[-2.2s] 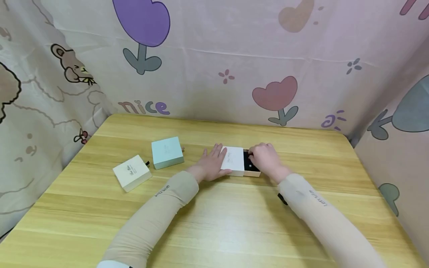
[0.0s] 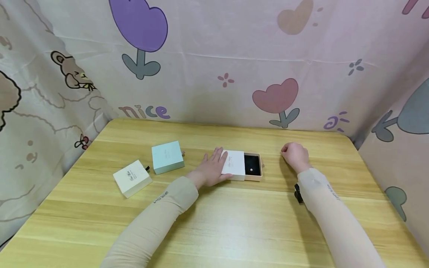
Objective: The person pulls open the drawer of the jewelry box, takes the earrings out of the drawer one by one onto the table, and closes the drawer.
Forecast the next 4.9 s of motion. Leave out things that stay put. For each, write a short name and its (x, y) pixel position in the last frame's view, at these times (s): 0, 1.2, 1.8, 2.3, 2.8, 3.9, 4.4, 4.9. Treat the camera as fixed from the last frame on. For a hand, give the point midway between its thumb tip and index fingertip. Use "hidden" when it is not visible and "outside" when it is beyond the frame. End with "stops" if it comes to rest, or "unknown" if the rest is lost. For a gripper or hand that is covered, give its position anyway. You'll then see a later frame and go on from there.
small stud earring: (251, 170) (251, 170) (251, 170) (251, 170) hidden (251, 167) (277, 142) (289, 152)
right hand: (281, 153) (285, 148) (266, 148) (246, 167) (249, 173) (251, 168) (276, 143) (290, 151)

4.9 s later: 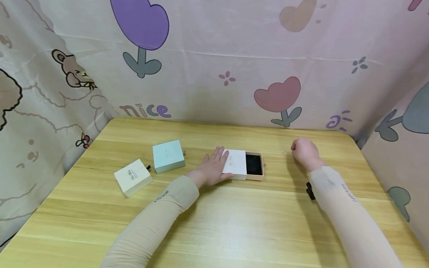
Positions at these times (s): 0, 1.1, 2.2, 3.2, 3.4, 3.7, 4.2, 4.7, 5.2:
right hand: (292, 151) (290, 154) (257, 164) (257, 165) (257, 164) (255, 164) (251, 164) (240, 168) (240, 165)

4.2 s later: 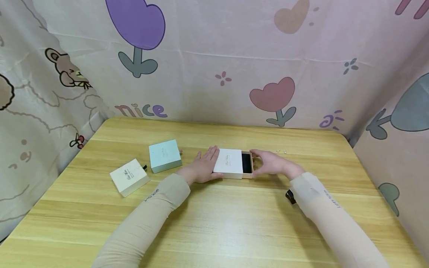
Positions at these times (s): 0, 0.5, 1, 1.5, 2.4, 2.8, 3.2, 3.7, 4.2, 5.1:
white jewelry box with drawer: (229, 163) (229, 163) (232, 160) (241, 144) stops
light blue jewelry box with drawer: (165, 156) (165, 156) (165, 156) (165, 156) (165, 156) (170, 157) (196, 159) (212, 164) (215, 164) (229, 169)
right hand: (247, 163) (236, 167) (236, 164) (245, 148) (248, 144) (256, 146) (258, 147) (257, 148) (260, 151) (243, 167)

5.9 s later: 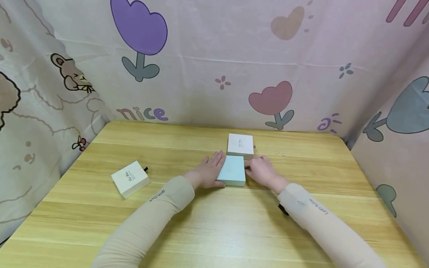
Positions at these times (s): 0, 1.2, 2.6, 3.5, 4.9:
pearl drop earring: hidden hidden (248, 167) (249, 166) (265, 152)
right hand: (242, 172) (250, 173) (263, 171) (248, 168) (264, 150)

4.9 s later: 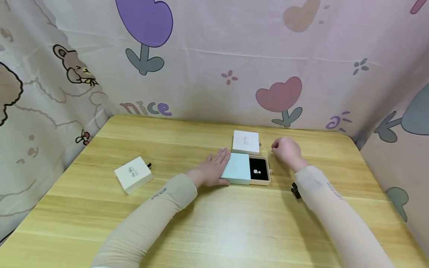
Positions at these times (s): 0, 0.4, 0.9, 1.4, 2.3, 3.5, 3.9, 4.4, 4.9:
pearl drop earring: (257, 171) (257, 171) (257, 171) (257, 171) (256, 172) (277, 147) (274, 151) stops
right hand: (270, 149) (267, 149) (268, 151) (274, 143) (255, 174) (274, 145) (273, 151) (275, 148) (262, 164)

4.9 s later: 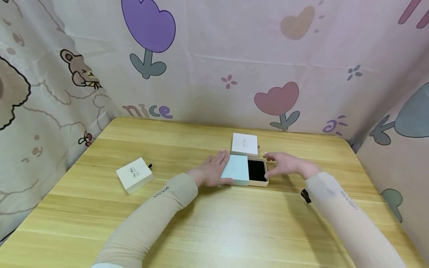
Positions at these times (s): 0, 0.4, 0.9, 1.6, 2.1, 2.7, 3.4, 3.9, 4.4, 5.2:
light blue jewelry box with drawer: (235, 170) (235, 169) (235, 169) (235, 169) (235, 170) (236, 170) (232, 170) (212, 153) (214, 143) (213, 143)
right hand: (261, 165) (261, 171) (259, 170) (253, 169) (247, 169) (244, 168) (245, 169) (258, 170) (261, 171) (262, 171)

